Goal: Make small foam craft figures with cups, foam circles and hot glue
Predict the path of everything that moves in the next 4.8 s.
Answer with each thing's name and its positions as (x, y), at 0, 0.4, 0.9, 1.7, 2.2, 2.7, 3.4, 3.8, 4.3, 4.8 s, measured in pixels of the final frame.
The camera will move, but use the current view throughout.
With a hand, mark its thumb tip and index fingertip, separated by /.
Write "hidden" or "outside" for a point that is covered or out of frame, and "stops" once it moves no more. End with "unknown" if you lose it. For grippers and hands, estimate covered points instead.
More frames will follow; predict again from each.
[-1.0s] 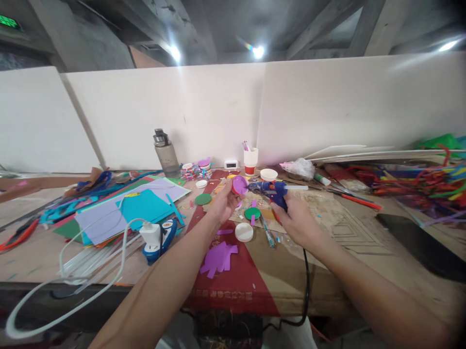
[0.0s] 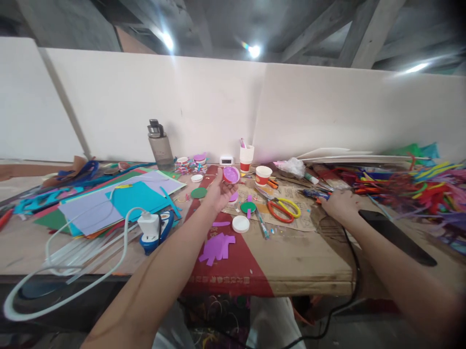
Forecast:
cup base with purple foam circle: (231, 174) (232, 175) (233, 175) (247, 189) (248, 188) (250, 189) hidden hidden hidden hidden
green foam circle with purple strips: (248, 207) (248, 207) (248, 204) (253, 188) (253, 188) (255, 189) (254, 192) (254, 192) (253, 190) (250, 188)
left hand: (221, 167)/(230, 172) (222, 166)/(230, 173) (224, 166)/(230, 173) (244, 179)/(250, 182) (244, 180)/(250, 181) (248, 182)/(252, 184) (250, 184)/(254, 186) (251, 184)/(254, 185) (254, 187)/(255, 184) (250, 182)/(253, 184)

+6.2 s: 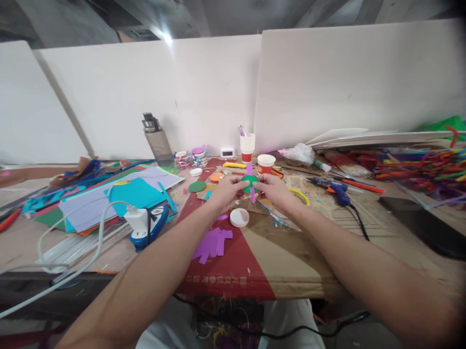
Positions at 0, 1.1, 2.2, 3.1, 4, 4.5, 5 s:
green foam circle with purple strips: (250, 183) (250, 184) (233, 177) (244, 188) (243, 207) stops
white paper cup base: (240, 217) (240, 217) (240, 217) (260, 170) (257, 172) (247, 174) (233, 171)
scissors with red and yellow handles: (287, 197) (287, 197) (287, 197) (287, 197) (287, 197) (287, 197) (275, 196)
left hand: (255, 182)/(249, 184) (255, 184)/(251, 179) (234, 174)/(228, 172) (248, 186)/(242, 182) (245, 178)/(237, 190) (247, 173)/(245, 176) (239, 176)/(237, 163)
right hand: (251, 184)/(252, 184) (251, 181)/(254, 186) (249, 187)/(250, 187) (258, 173)/(256, 170) (256, 178)/(258, 171) (262, 173)/(260, 164) (279, 199)/(279, 193)

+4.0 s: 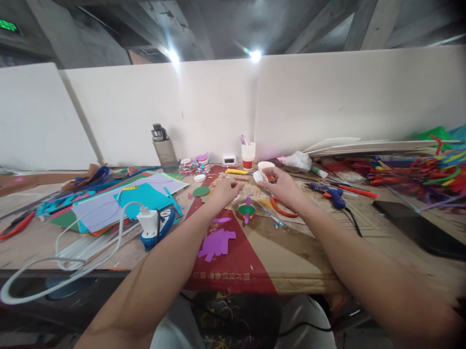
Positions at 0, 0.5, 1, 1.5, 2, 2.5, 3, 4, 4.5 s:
white paper cup base: (258, 177) (249, 179) (236, 176) (242, 175) (232, 168) (227, 164) (227, 166) stops
scissors with red and yellow handles: (280, 204) (280, 204) (275, 199) (272, 193) (267, 183) (262, 189) stops
left hand: (247, 183)/(240, 194) (249, 178)/(247, 180) (242, 180)/(239, 169) (247, 180)/(242, 166) (240, 175)/(233, 162) (229, 173)/(231, 157) (229, 174)/(233, 158) (228, 170)/(235, 163) (226, 167)/(234, 163)
right hand: (257, 183)/(259, 177) (263, 178)/(261, 170) (280, 204)/(279, 198) unknown

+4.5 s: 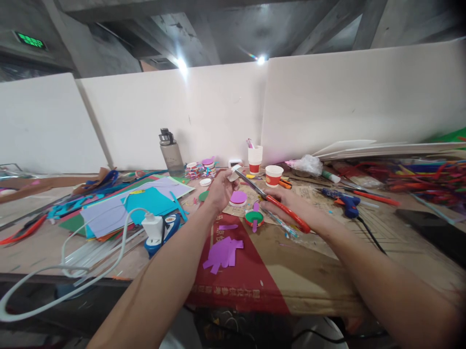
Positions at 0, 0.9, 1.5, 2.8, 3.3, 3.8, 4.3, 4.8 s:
right hand: (261, 204)/(265, 209) (259, 206)/(265, 211) (261, 206)/(269, 211) (261, 201)/(271, 212) (262, 203)/(272, 214) stops

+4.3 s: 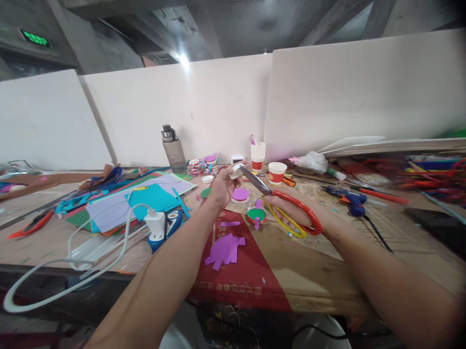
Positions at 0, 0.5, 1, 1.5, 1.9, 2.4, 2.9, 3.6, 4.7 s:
scissors with red and yellow handles: (275, 196) (274, 196) (273, 194) (272, 195) (273, 189) (277, 186) (277, 187) (275, 188) (274, 192)
left hand: (233, 171)/(245, 163) (234, 171)/(246, 164) (236, 168)/(241, 164) (231, 162)/(235, 173) (240, 165)/(238, 170) (236, 163)/(232, 167) (238, 166)/(232, 166) (240, 166)/(234, 168) (243, 168)/(235, 171)
right hand: (266, 198)/(279, 214) (266, 200)/(277, 214) (261, 202)/(269, 208) (259, 205)/(263, 207) (276, 194)/(263, 180) (281, 190)/(273, 179) (280, 192)/(271, 181) (282, 193)/(270, 182) (277, 194)/(270, 186)

